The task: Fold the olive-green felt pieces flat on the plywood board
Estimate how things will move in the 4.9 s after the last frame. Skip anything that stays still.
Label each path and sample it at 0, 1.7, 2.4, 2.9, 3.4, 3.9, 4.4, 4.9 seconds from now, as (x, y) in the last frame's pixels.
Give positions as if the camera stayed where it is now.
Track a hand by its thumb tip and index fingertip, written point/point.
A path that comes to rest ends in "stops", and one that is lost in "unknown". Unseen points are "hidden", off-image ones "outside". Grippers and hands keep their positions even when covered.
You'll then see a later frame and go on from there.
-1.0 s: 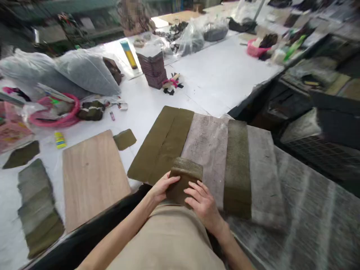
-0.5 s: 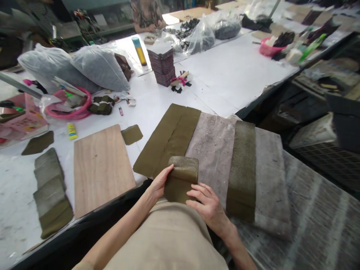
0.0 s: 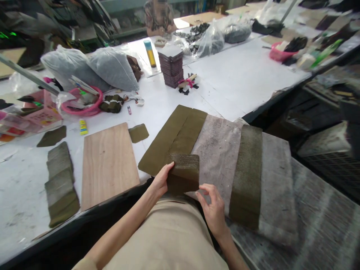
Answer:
stack of olive-green felt pieces with pale edges: (183, 173) (111, 173) (50, 210) (61, 196) (62, 188) (95, 158) (96, 154) (97, 154)
left hand: (174, 163)/(177, 164) (91, 176)/(103, 168) (34, 209)/(44, 208) (40, 201)/(54, 201) (46, 192)/(59, 193) (43, 158)/(48, 155) (53, 148)/(57, 145) (49, 147)/(53, 145)
right hand: (199, 193)/(199, 188) (119, 173)/(128, 166) (53, 202)/(63, 201) (69, 190)/(74, 188) (68, 178)/(75, 178) (94, 151)/(103, 151) (95, 147)/(104, 148) (96, 147)/(105, 149)

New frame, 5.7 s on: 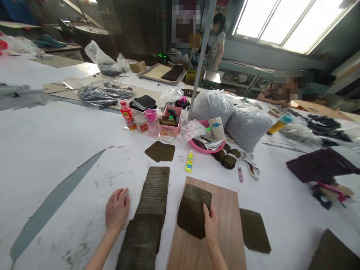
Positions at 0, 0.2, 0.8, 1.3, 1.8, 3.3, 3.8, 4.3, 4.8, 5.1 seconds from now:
stack of olive-green felt pieces with pale edges: (193, 211) (187, 195) (174, 175) outside outside hidden hidden hidden hidden hidden
right hand: (204, 204)/(203, 204) (197, 190)/(195, 187) (181, 167)/(180, 167) (154, 258)/(151, 252) outside outside outside unknown

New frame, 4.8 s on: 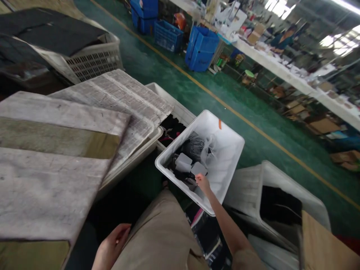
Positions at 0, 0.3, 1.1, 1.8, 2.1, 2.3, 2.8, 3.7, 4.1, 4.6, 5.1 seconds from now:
left hand: (130, 231)/(132, 229) (147, 213)/(147, 211) (153, 213)/(151, 217) (155, 210)/(151, 216) (155, 209)/(151, 216) (155, 211)/(152, 216) (155, 211)/(152, 216) (154, 212)/(151, 218) (154, 212)/(151, 217) (155, 208)/(152, 214) (155, 202)/(152, 206)
right hand: (196, 177)/(194, 177) (189, 162)/(190, 158) (186, 170)/(185, 171) (198, 167)/(200, 163) (199, 170)/(200, 166) (199, 171)/(200, 167) (200, 168)/(198, 162) (200, 168)/(196, 164) (201, 169)/(196, 165) (203, 171)/(198, 167) (208, 167)/(204, 165)

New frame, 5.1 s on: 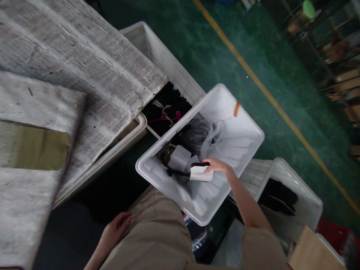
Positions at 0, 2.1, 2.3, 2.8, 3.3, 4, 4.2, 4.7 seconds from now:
stack of olive-green felt pieces with white backing: (201, 173) outside outside outside outside outside outside outside
left hand: (132, 218)/(132, 216) outside/(79, 266) outside outside outside outside outside outside
right hand: (207, 173)/(202, 167) (113, 254)/(117, 207) outside/(84, 242) outside outside outside outside outside

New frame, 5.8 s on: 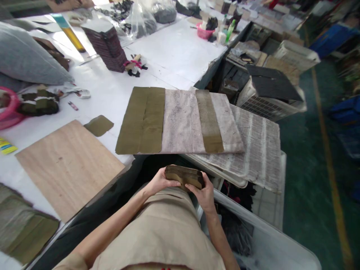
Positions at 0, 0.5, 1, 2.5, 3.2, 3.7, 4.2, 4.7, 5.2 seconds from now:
stack of olive-green felt pieces with white backing: (184, 177) (148, 173) (86, 175) (36, 161) (50, 162) (51, 168) (52, 166) (49, 164) (50, 161)
left hand: (181, 185)/(181, 173) (144, 180)/(144, 171) (77, 181)/(89, 169) (15, 166)/(33, 157) (25, 173)/(42, 170) (41, 174)/(50, 169) (50, 172)/(55, 167) (50, 168)/(56, 164) (52, 166)/(58, 163)
right hand: (188, 184)/(193, 178) (151, 178)/(158, 169) (86, 176)/(98, 165) (64, 165)/(34, 168) (59, 157)/(62, 150) (58, 159)/(59, 154) (59, 158)/(54, 143) (61, 152)/(48, 140) (62, 153)/(53, 147)

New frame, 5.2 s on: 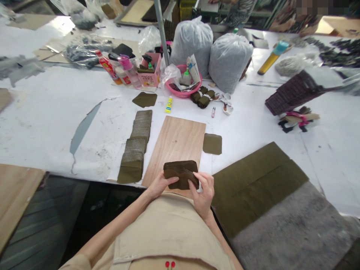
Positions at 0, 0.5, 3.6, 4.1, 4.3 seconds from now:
left hand: (178, 179)/(180, 171) (175, 178)/(177, 169) (157, 177)/(156, 178) stops

